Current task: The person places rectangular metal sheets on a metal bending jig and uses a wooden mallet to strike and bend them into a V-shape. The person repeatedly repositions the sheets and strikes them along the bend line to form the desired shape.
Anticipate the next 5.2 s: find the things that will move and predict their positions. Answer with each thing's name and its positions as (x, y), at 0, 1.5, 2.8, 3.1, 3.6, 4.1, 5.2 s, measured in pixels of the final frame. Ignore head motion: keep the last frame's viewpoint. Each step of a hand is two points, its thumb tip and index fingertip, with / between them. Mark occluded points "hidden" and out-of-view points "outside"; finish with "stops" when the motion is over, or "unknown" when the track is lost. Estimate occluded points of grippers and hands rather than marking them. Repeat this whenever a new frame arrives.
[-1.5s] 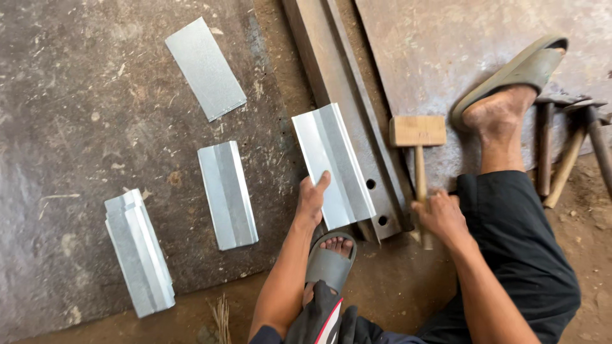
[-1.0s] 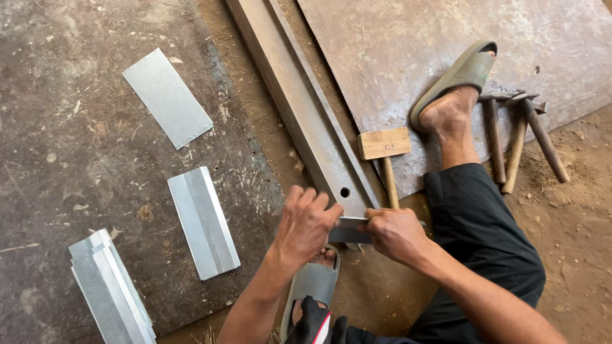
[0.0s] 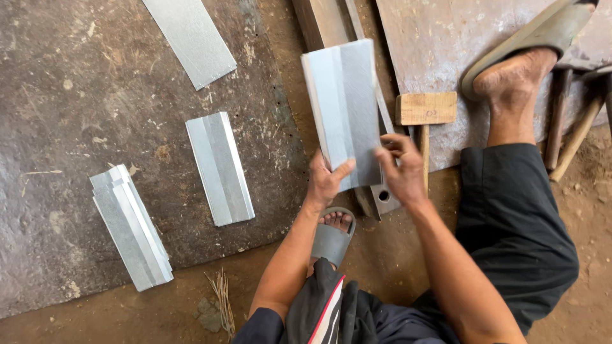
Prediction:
wooden mallet: (427, 116) (421, 143) (393, 116) (393, 115) (394, 97) (452, 34) (457, 145)
bent galvanized metal sheets: (344, 115) (327, 117) (331, 137) stops
left hand: (352, 161)/(343, 143) (339, 157)/(327, 136) (346, 178)/(334, 158) (340, 147)/(304, 103) (345, 146)/(324, 97) stops
right hand: (382, 149)/(389, 143) (414, 204)/(411, 219) (376, 196)/(396, 212) (372, 190)/(389, 204) (405, 164)/(404, 191) (432, 158)/(417, 177) (430, 223)/(424, 244)

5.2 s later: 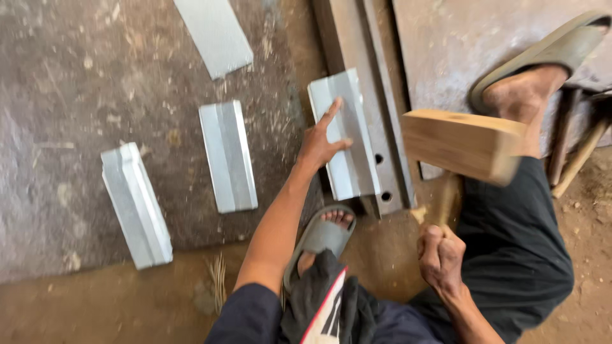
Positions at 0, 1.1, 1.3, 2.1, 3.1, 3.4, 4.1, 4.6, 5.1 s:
wooden mallet: (461, 153) (555, 16) (450, 40) (525, 146) (422, 193) (559, 187) (394, 87) (434, 102) (435, 133)
bent galvanized metal sheets: (344, 135) (345, 133) (343, 132) (345, 133) (346, 133) (345, 132) (343, 132) (341, 136) (225, 166)
left hand: (350, 144)/(338, 97) (351, 145)/(338, 98) (350, 144)/(336, 97) (354, 155)/(335, 106) (351, 156)/(335, 109) (352, 156)/(334, 108) (352, 153)/(335, 103) (333, 134)/(322, 134) (215, 165)/(213, 164)
right hand: (429, 227)/(421, 247) (465, 151)/(438, 166) (400, 130)/(397, 155) (454, 237)/(436, 241) (414, 257)/(407, 276) (455, 234)/(431, 243) (405, 164)/(402, 190) (420, 165)/(412, 186) (414, 195)/(417, 214)

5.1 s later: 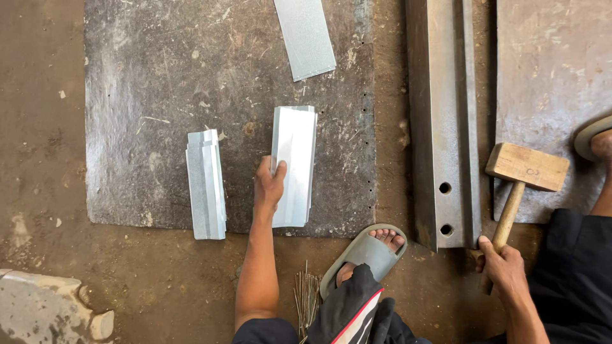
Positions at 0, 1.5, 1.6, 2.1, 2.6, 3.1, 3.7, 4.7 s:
rectangular galvanized metal sheets: (305, 32) (303, 19) (304, 19) (305, 16) (331, 62) (384, 185) (478, 197) (453, 217)
left hand: (284, 163)/(282, 161) (319, 75)/(343, 45) (327, 77)/(342, 51) (335, 79)/(333, 58) (326, 99)/(329, 94) (371, 202)/(348, 174) (440, 200)/(430, 188) (436, 207)/(427, 200)
right hand: (483, 237)/(481, 258) (492, 240)/(483, 254) (491, 241)/(482, 257) (486, 246)/(479, 260) (468, 220)/(473, 206) (401, 210)/(396, 210) (454, 201)/(453, 197) (451, 206)/(451, 203)

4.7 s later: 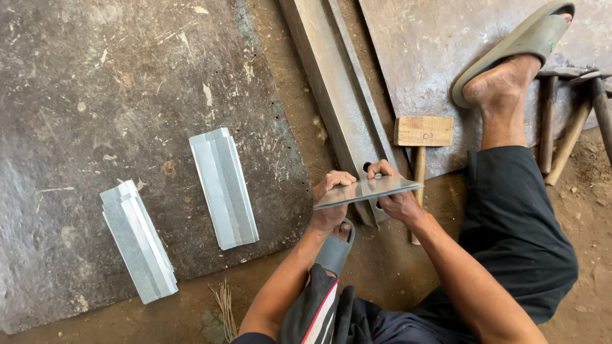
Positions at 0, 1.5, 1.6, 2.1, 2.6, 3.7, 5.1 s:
wooden mallet: (424, 139) (433, 144) (433, 159) (385, 191) (386, 193) (383, 202) (351, 76)
rectangular galvanized metal sheets: (368, 192) (339, 128) (339, 128) (339, 126) (338, 129) (345, 134) (348, 140)
left hand: (357, 187)/(348, 183) (336, 155)/(341, 149) (337, 153)/(341, 152) (336, 156)/(341, 152) (336, 155)/(339, 150) (334, 145)/(334, 136) (317, 108)/(322, 103)
right hand: (371, 182)/(369, 179) (435, 213)/(436, 230) (427, 236)/(430, 246) (407, 255)/(408, 266) (404, 249)/(410, 260) (414, 258)/(421, 268) (385, 156)/(390, 169)

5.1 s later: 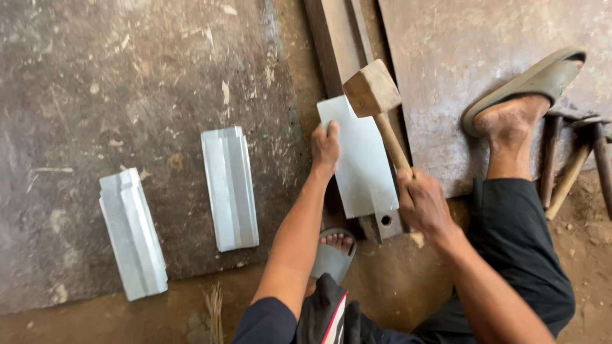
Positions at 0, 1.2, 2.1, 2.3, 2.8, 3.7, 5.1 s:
wooden mallet: (375, 96) (415, 195) (387, 213) (399, 208) (408, 202) (386, 212) (395, 111)
rectangular galvanized metal sheets: (359, 156) (355, 151) (355, 152) (354, 150) (356, 139) (357, 140) (362, 142)
left hand: (333, 122)/(337, 118) (332, 122)/(336, 126) (337, 144)/(334, 140) (341, 166)/(349, 178) (346, 155)/(352, 158) (347, 154)/(349, 161) (332, 116)/(346, 124)
right hand: (400, 175)/(402, 189) (423, 259)/(423, 265) (416, 275)/(425, 289) (415, 278)/(416, 299) (424, 275)/(421, 286) (412, 277)/(419, 287) (411, 187)/(405, 205)

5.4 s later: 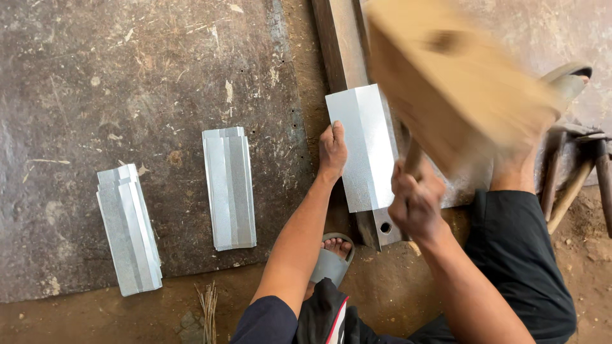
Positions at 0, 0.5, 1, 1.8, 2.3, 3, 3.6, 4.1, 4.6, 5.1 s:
wooden mallet: (454, 91) (376, 102) (392, 150) (404, 214) (384, 212) (425, 222) (414, 251) (413, 189) (396, 121) (394, 76)
rectangular galvanized metal sheets: (363, 148) (361, 150) (362, 146) (359, 145) (362, 147) (340, 158) stops
left hand: (336, 123)/(348, 131) (338, 122)/(344, 135) (338, 121)/(342, 134) (338, 123)/(342, 136) (340, 136)/(338, 135) (337, 157)/(324, 169) (336, 159)/(324, 170) (337, 155)/(324, 164) stops
right hand: (399, 169)/(397, 178) (397, 180)/(401, 197) (403, 220)/(410, 230) (414, 265)/(420, 276) (412, 271)/(421, 284) (421, 289)/(417, 311) (413, 297)/(415, 309) (415, 252)/(415, 277) (407, 177)/(403, 206) (401, 162)/(401, 188)

